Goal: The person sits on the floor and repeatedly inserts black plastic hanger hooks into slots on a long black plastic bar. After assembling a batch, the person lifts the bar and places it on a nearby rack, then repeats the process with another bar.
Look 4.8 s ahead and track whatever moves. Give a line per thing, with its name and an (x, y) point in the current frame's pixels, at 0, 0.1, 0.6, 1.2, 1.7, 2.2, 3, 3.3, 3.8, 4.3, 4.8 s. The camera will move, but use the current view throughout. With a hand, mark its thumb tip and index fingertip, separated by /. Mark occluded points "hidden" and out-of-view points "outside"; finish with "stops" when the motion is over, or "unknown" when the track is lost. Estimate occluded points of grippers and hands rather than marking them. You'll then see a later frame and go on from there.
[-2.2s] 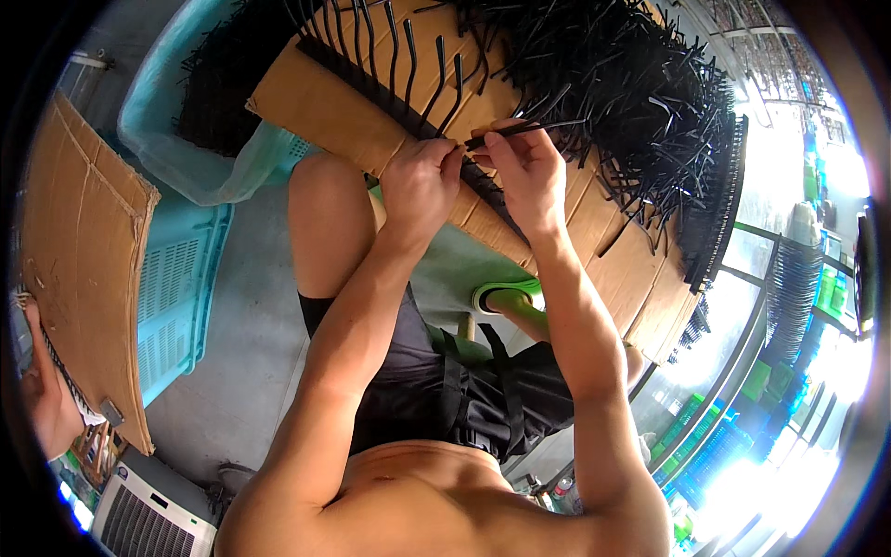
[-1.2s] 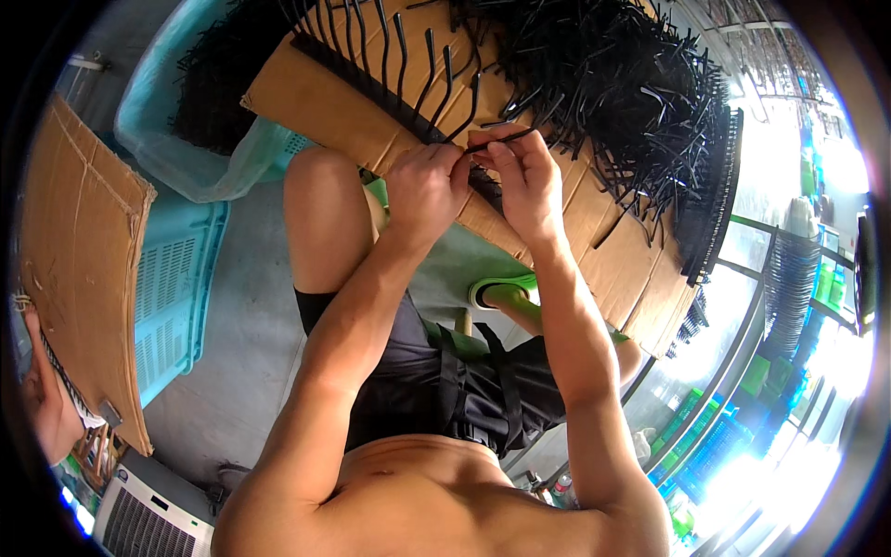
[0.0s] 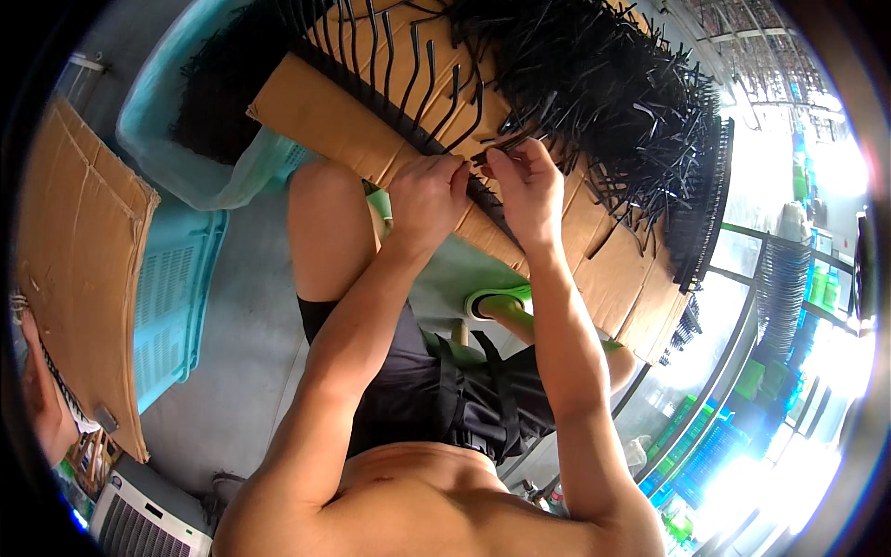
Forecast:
curved black plastic hook: (518, 139) (516, 142) (494, 142) (450, 101) stops
curved black plastic hook: hidden hidden hidden (542, 159) (489, 143) (470, 119) stops
small bunch of curved black hooks: hidden hidden hidden hidden hidden hidden (547, 91) (546, 111) (507, 124) (524, 158) (511, 146)
left hand: (463, 167)/(457, 162) (461, 169)/(457, 163) (456, 171)/(451, 170) (468, 181)/(467, 179) (455, 169)/(444, 174) (455, 168)/(448, 159) stops
right hand: (493, 153)/(494, 150) (489, 155)/(490, 154) (477, 161)/(485, 159) (495, 166)/(498, 163) (507, 156)/(498, 145) (514, 133)/(502, 120) (526, 99)/(527, 95) (523, 109)/(529, 101) (486, 123)/(488, 118) (488, 149)/(488, 156) (477, 144)/(478, 150)

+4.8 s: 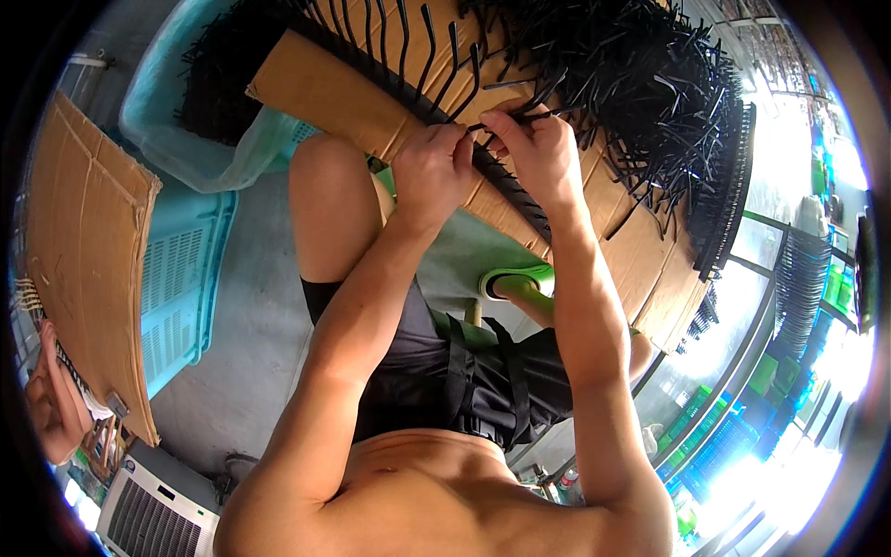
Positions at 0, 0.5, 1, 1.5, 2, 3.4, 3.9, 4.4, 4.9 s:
small bunch of curved black hooks: (523, 118) (527, 127) (551, 128) (530, 150) (542, 135) (564, 157) (553, 154) (562, 154) (531, 152)
left hand: (467, 139)/(463, 137) (465, 141)/(463, 138) (485, 152)/(478, 143) (481, 152)/(473, 156) (482, 152)/(477, 150) (500, 167)/(495, 161) (486, 161)/(480, 159) (502, 168)/(495, 168) (501, 168)/(491, 171)
right hand: (487, 116)/(489, 123) (485, 117)/(492, 120) (520, 128)/(519, 121) (494, 146)/(498, 135) (507, 137)/(506, 128) (533, 158)/(533, 144) (535, 158)/(536, 139) (549, 152)/(537, 143) (521, 164)/(523, 157)

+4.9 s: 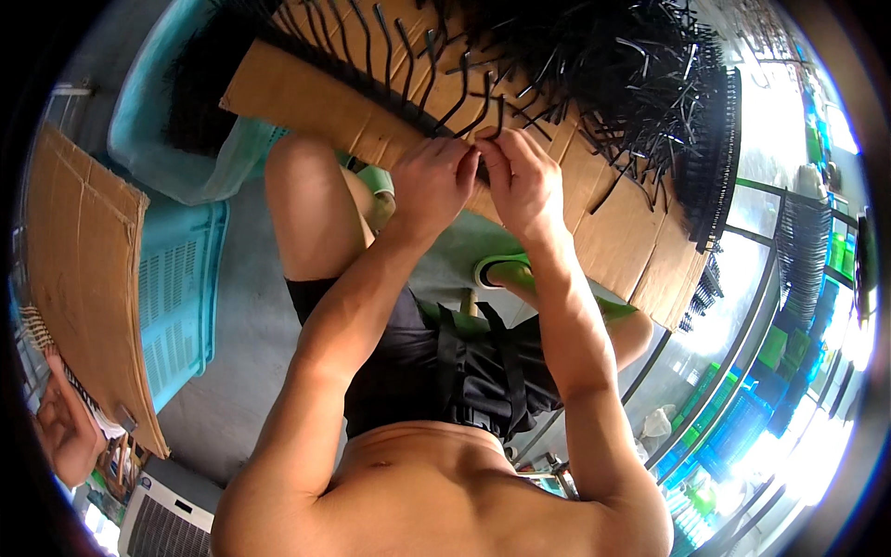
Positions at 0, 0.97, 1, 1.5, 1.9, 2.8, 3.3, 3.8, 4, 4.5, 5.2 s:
long black slotted bar: (362, 85) (350, 76) (350, 76) (354, 79) (355, 79) (359, 80) (333, 64) (334, 66) (335, 67) (337, 68) (329, 61)
small bunch of curved black hooks: (498, 128) (455, 83) (455, 83) (455, 83) (455, 83) hidden hidden hidden hidden hidden hidden
small bunch of curved black hooks: hidden (541, 98) (539, 94) (516, 101) (516, 106) (526, 123) (467, 104) (472, 97) (472, 97) (472, 97) hidden
curved black plastic hook: hidden hidden hidden hidden hidden hidden (474, 52) (510, 102) (516, 100) (512, 106) (469, 99)
left hand: (475, 150)/(465, 154) (457, 137)/(445, 138) (457, 137)/(446, 139) (456, 136)/(450, 138) (455, 134)/(447, 135) (468, 148)/(466, 147) (448, 139)/(435, 143) (459, 142)/(451, 138) (459, 140)/(453, 137) (457, 140)/(454, 137) (475, 157)/(463, 148)
right hand: (491, 143)/(493, 135) (542, 124)/(537, 114) (542, 122)/(537, 112) (483, 117)/(484, 112) (479, 120)/(481, 117) (483, 135)/(490, 131) (480, 59)/(481, 57) (502, 138)/(500, 134) (486, 128)/(487, 122) (478, 132)/(482, 127) (517, 92)/(512, 75)

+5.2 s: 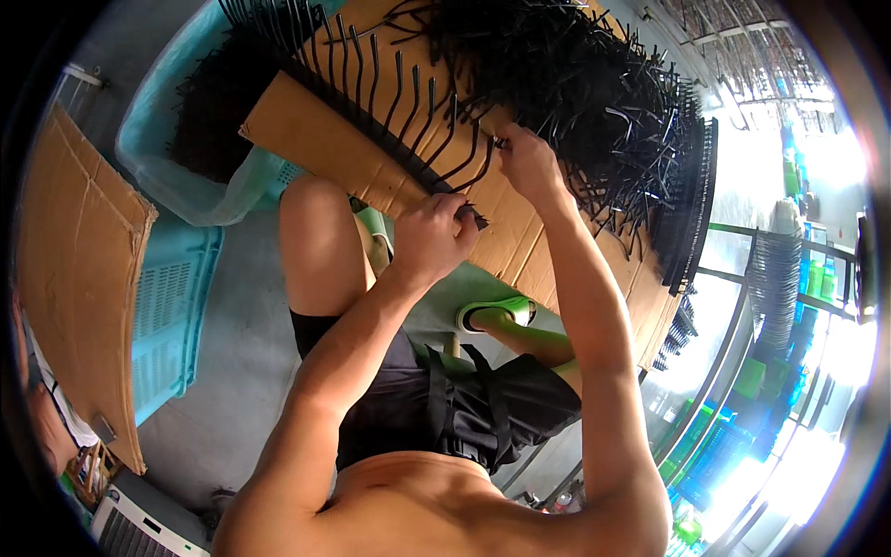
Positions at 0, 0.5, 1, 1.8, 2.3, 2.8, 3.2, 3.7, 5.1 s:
long black slotted bar: (344, 107) (337, 102) (360, 121) (365, 128) (350, 110) (356, 116) (359, 118) (357, 139) (743, 345)
small bunch of curved black hooks: (504, 139) (509, 138) (524, 174) (502, 176) (530, 182) (541, 195) (502, 195) hidden hidden
left hand: (469, 211)/(459, 201) (466, 203)/(458, 199) (462, 203)/(459, 199) (458, 199)/(452, 197) (469, 210)/(464, 203) (474, 210)/(472, 206) (473, 206)/(470, 204) (549, 251)/(538, 250) (719, 308)/(721, 305)
right hand: (508, 150)/(504, 133) (496, 140)/(504, 145) (487, 183)/(489, 177) (472, 187)/(483, 186) (496, 187)/(498, 182) (507, 195)/(506, 192) (483, 204)/(488, 199) (499, 229)/(529, 198) (736, 347)/(732, 342)

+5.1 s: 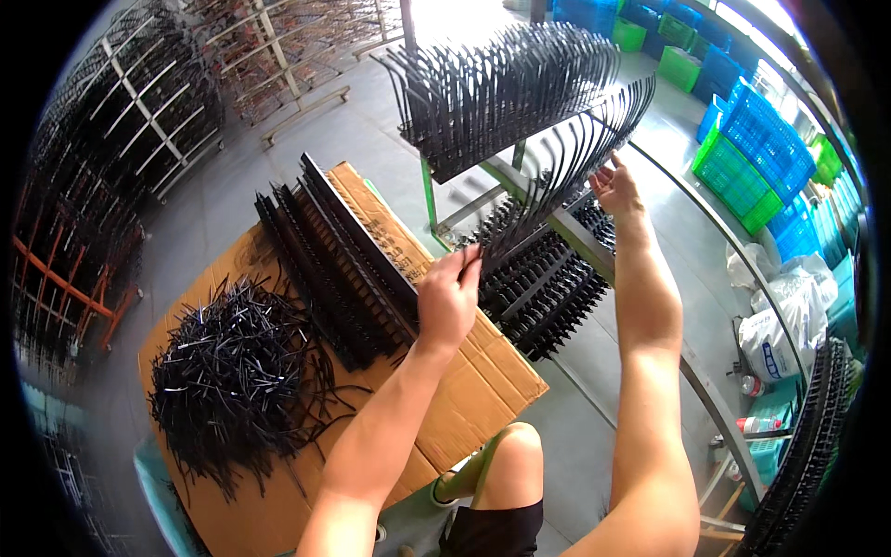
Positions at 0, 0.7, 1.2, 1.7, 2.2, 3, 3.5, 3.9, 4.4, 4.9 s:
long black slotted bar: (560, 206) (527, 149) (538, 146) (534, 136) stops
long black slotted bar: (365, 240) (365, 240) (365, 240) (341, 248) (260, 348) (355, 473) (388, 442) (360, 453) (330, 463) (320, 478)
left hand: (479, 259)/(477, 250) (468, 201)/(448, 169) (461, 329)/(461, 324) (389, 515)/(392, 529) (318, 502)/(345, 497) (284, 475)/(286, 476) (291, 458)/(294, 456) (287, 436)/(289, 433) (229, 487)/(229, 484) (222, 496)/(224, 494)
right hand: (609, 151)/(599, 159) (530, 134)/(526, 139) (538, 125)/(548, 124) (380, 272)/(395, 273) (375, 389)/(378, 382) (384, 460)/(380, 448) (378, 453)/(375, 433) (378, 455)/(374, 434) (340, 478)/(333, 456) (325, 503)/(327, 493)

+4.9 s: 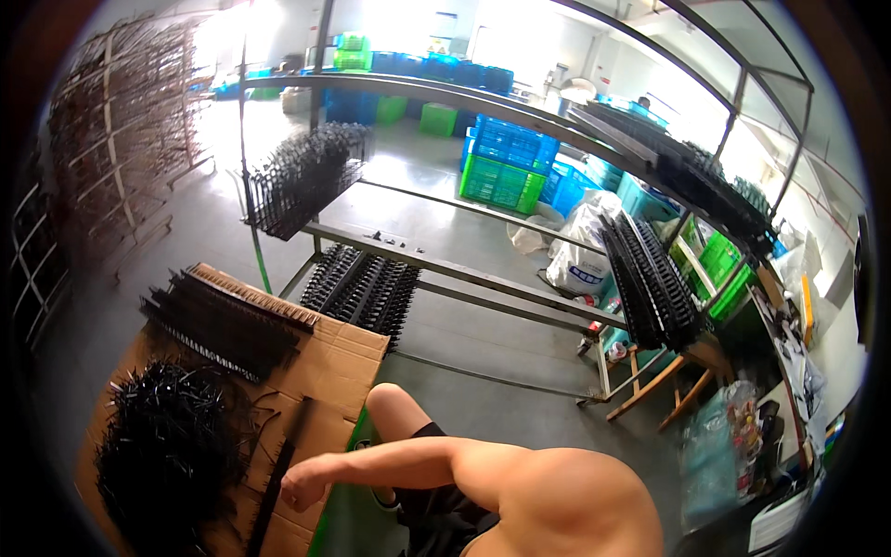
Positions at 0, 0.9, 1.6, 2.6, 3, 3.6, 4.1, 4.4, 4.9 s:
long black slotted bar: (276, 480) (254, 535) (238, 536) (229, 536) (228, 534) (244, 542) (263, 504) (278, 500) (279, 500)
left hand: outside outside (217, 545)/(214, 547) (213, 537)/(216, 538) (210, 545)/(208, 545) (221, 554)/outside outside outside outside
right hand: (294, 515)/(291, 511) (230, 491)/(229, 484) (207, 507)/(189, 503) (194, 541)/(176, 519) (212, 519)/(184, 499) (194, 498)/(188, 481) (213, 521)/(204, 511) (208, 542)/(205, 529) (222, 536)/(218, 530)

